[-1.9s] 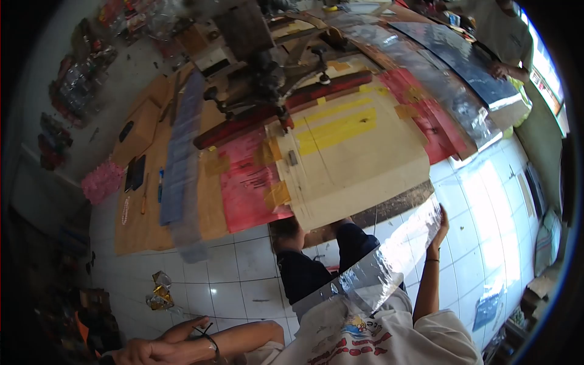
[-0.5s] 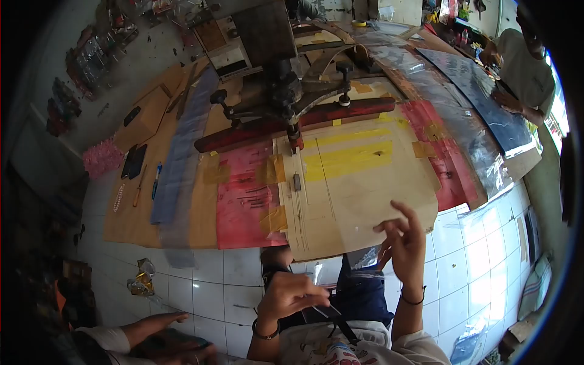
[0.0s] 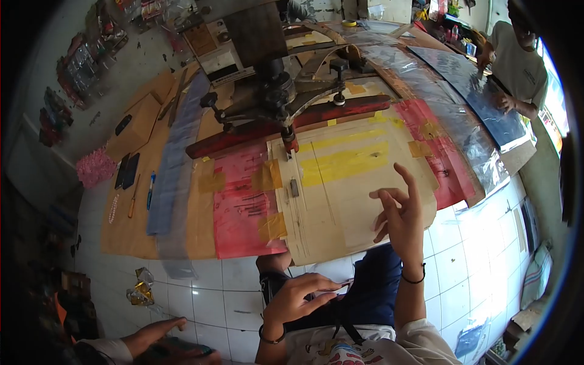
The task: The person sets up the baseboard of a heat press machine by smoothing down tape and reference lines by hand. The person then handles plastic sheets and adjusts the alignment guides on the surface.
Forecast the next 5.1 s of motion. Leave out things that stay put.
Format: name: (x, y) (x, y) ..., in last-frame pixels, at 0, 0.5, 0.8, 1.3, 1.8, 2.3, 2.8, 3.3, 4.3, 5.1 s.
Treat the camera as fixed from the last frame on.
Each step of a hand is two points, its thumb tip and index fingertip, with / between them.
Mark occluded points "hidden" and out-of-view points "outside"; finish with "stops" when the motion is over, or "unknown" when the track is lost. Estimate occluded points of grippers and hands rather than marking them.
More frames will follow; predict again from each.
clear plastic sheet: (351, 228) (331, 207) (327, 201) (332, 192) (334, 190) (331, 188) (331, 190) (331, 187) (328, 188) (322, 188)
left hand: (329, 294)/(334, 281) (343, 214)/(327, 189) (334, 199)/(315, 165) (323, 190)/(310, 155) (319, 188)/(308, 153) (315, 185)/(305, 153) (311, 186)/(304, 152) (312, 186)/(305, 153) (309, 188)/(306, 157) (309, 188)/(306, 160)
right hand: (385, 195)/(390, 170) (342, 179)/(337, 157) (330, 171)/(323, 151) (327, 164)/(321, 145) (333, 165)/(330, 152) (332, 169)/(329, 152) (335, 172)/(330, 155) (336, 169)/(332, 157) (335, 171)/(331, 159) (335, 184)/(327, 162)

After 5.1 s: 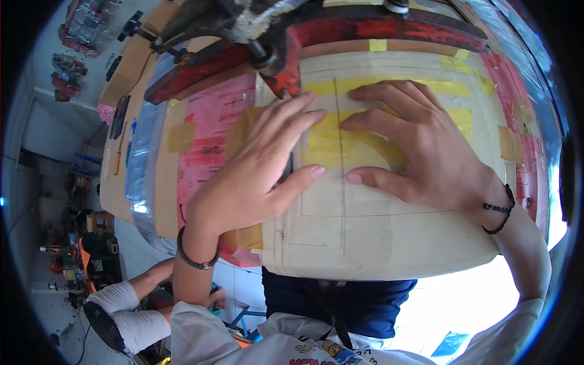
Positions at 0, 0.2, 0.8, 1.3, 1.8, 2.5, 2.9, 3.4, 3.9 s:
clear plastic sheet: (339, 178) (342, 179) (346, 180) (346, 178) (345, 178) (346, 183) (337, 206) (329, 276) (331, 251)
right hand: (367, 174)/(359, 127) (367, 172)/(359, 127) (364, 168)/(358, 124) (365, 169)/(361, 125) (365, 169)/(361, 125) (364, 163)/(364, 121) (369, 164)/(365, 131) (342, 294)/(343, 288) (343, 260)/(340, 255)

